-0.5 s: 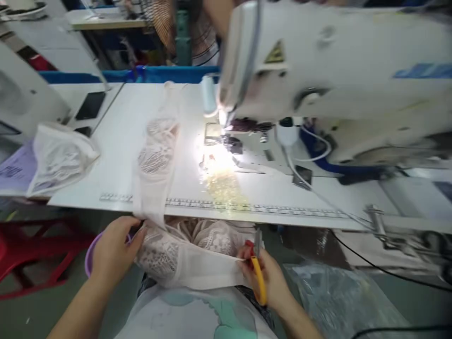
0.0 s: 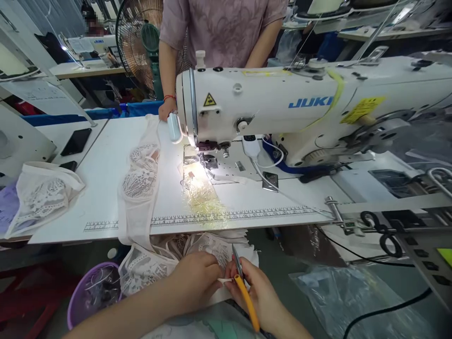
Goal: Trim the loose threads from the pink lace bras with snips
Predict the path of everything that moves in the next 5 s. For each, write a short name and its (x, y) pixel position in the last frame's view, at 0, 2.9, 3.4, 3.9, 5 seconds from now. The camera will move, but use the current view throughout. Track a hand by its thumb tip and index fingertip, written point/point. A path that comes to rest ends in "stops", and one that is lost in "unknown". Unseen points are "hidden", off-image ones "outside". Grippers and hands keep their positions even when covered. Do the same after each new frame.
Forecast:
red and yellow handled scissors: (242, 282) hidden hidden (227, 158) (240, 170)
pale pink lace bra: (173, 268) (172, 262) (174, 259) (214, 237) (201, 240)
left hand: (221, 281)/(219, 282) (217, 270)/(215, 274) (215, 270)/(209, 273) (201, 230)/(203, 238) (201, 226)/(202, 234)

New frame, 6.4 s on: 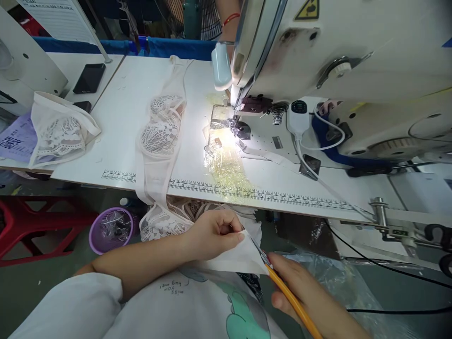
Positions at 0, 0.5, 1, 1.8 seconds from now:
red and yellow handled scissors: (274, 274) (272, 272) (304, 263) (288, 268)
pale pink lace bra: (194, 240) (196, 238) (198, 238) (187, 250)
left hand: (249, 240)/(237, 238) (247, 238)/(236, 235) (248, 236)/(238, 234) (237, 242)/(226, 239)
right hand: (273, 299)/(275, 287) (262, 293)/(282, 287) (292, 281)/(289, 261) (259, 261)/(272, 256)

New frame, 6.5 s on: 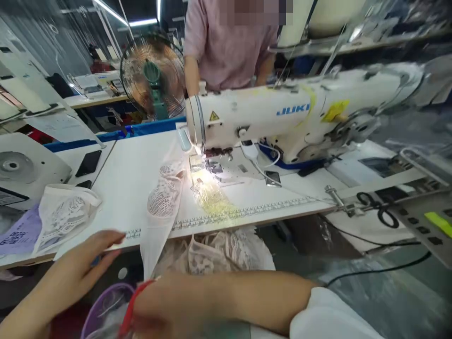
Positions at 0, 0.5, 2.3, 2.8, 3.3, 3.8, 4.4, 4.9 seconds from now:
red and yellow handled scissors: (136, 303) outside (225, 281) (234, 292) (248, 257) (226, 198) stops
pale pink lace bra: (164, 196) (134, 228) (156, 289) (172, 286) (179, 285) (173, 262) (176, 255) (180, 251)
left hand: (119, 256)/(129, 238) (146, 220)/(133, 230) (179, 275)/(184, 284) unknown
right hand: outside/(146, 334) outside (244, 288)/(242, 282) (232, 309)/(237, 288) (251, 258)/(253, 253) (252, 186)/(250, 185) (271, 175)/(273, 172) (287, 168)/(283, 168)

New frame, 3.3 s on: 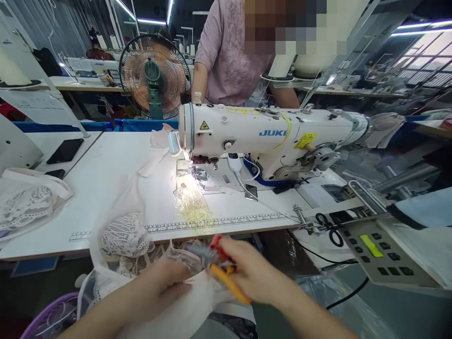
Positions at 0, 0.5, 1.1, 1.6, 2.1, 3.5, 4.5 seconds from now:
red and yellow handled scissors: (218, 264) (207, 205) stops
pale pink lace bra: (145, 287) (142, 260) (146, 252) (152, 248) (153, 251) (178, 259) (169, 282)
left hand: (188, 282)/(184, 296) (173, 256)/(167, 270) (172, 250)/(165, 264) (174, 248)/(159, 260) (173, 249)/(160, 260) (176, 258)/(168, 271) (155, 271)/(152, 277)
right hand: (221, 265)/(223, 260) (232, 196)/(230, 195) (250, 188)/(253, 186) (265, 184)/(262, 184) (246, 182)/(247, 181) unknown

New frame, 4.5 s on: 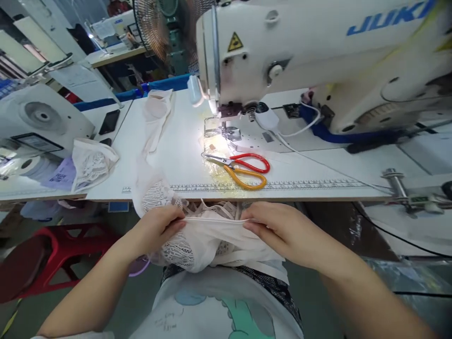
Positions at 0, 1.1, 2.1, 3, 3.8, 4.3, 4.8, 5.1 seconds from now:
red and yellow handled scissors: (239, 168) (239, 168) (239, 168) (239, 168) (239, 168) (234, 166) (266, 219) (250, 244)
pale pink lace bra: (185, 235) (175, 225) (187, 223) (187, 229) (187, 227) (186, 223) (177, 229) (179, 231)
left hand: (182, 224)/(181, 228) (217, 237)/(216, 238) (223, 227)/(218, 239) (222, 215)/(228, 224) (225, 213)/(215, 224) (218, 212)/(215, 221) (205, 205)/(206, 213) (208, 206)/(206, 214)
right hand: (247, 224)/(245, 231) (225, 232)/(221, 233) (227, 227)/(226, 229) (221, 207)/(233, 217) (220, 207)/(233, 215) (232, 182)/(229, 185) (258, 242)/(252, 231) (245, 263)/(255, 264)

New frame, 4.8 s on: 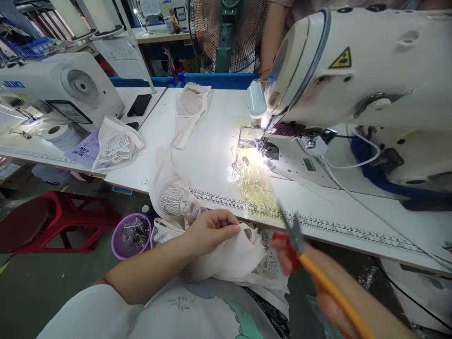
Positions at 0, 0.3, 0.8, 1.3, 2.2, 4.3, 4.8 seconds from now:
red and yellow handled scissors: (302, 256) (274, 276) (269, 271) (268, 269) (267, 271) (258, 273) (284, 279)
pale pink lace bra: (205, 243) (205, 244) (205, 246) (206, 244) (207, 244) (201, 251) (208, 260)
left hand: (244, 227)/(237, 232) (247, 229)/(236, 233) (248, 231)/(236, 235) (251, 229)/(238, 235) (250, 233)/(239, 236) (222, 267)/(219, 264) (208, 244)/(209, 247)
right hand: (310, 293)/(287, 267) (285, 309)/(282, 304) (274, 297)/(280, 295) (265, 294)/(279, 293) (262, 297)/(281, 297) (235, 271)/(246, 271) (258, 284)/(261, 278)

